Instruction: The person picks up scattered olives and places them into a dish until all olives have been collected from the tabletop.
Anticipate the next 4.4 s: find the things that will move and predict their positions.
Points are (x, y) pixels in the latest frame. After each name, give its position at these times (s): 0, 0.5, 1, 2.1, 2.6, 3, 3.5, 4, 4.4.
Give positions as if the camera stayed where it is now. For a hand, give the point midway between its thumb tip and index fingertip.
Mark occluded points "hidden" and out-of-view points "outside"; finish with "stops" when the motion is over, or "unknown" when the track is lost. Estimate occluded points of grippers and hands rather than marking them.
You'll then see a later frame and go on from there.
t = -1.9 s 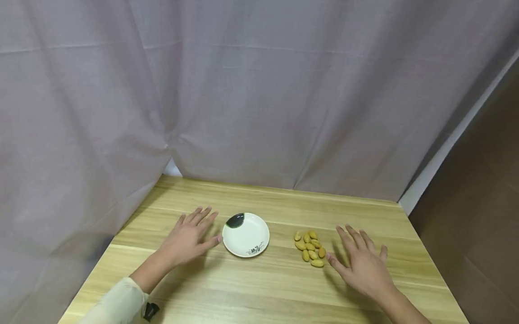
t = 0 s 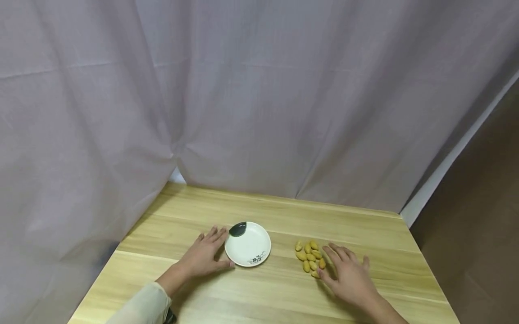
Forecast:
yellow olive: (315, 274) (315, 274) (317, 273) (317, 269) (307, 258) (298, 251) (288, 251) (279, 249) (270, 250)
right hand: (327, 257) (328, 265) (327, 267) (324, 270) (316, 258) (306, 253) (295, 251) (286, 249) (279, 249)

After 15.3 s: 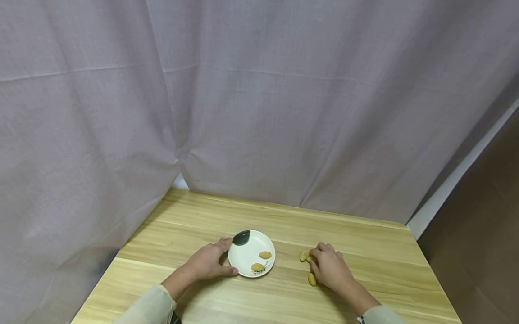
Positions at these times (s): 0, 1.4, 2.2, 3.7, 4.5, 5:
yellow olive: (311, 259) (296, 251) (276, 255) (262, 262) stops
right hand: (318, 258) (302, 250) (282, 254) (271, 261) (287, 257) (300, 257)

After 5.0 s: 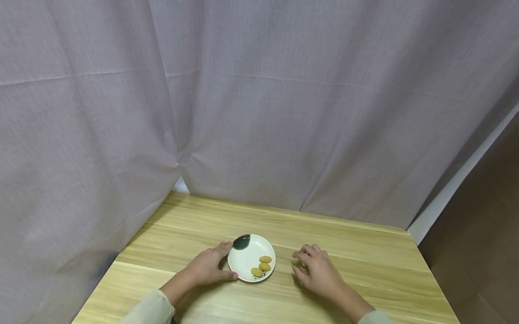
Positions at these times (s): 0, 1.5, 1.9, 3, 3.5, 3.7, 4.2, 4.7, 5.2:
yellow olive: (302, 262) (303, 261) (302, 261) (283, 253) (272, 253) (268, 253) (257, 257) (254, 259) (252, 259)
right hand: (301, 261) (308, 263) (309, 263) (289, 255) (279, 254) (275, 254) (264, 258) stops

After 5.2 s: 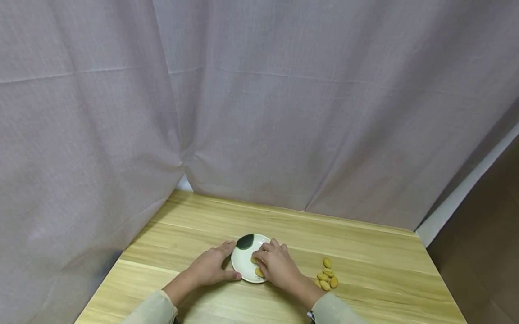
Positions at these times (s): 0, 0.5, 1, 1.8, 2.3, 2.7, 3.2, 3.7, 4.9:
right hand: (264, 260) (264, 260) (273, 255) (295, 259) (307, 259) (315, 258) (322, 260) (328, 259) (327, 260)

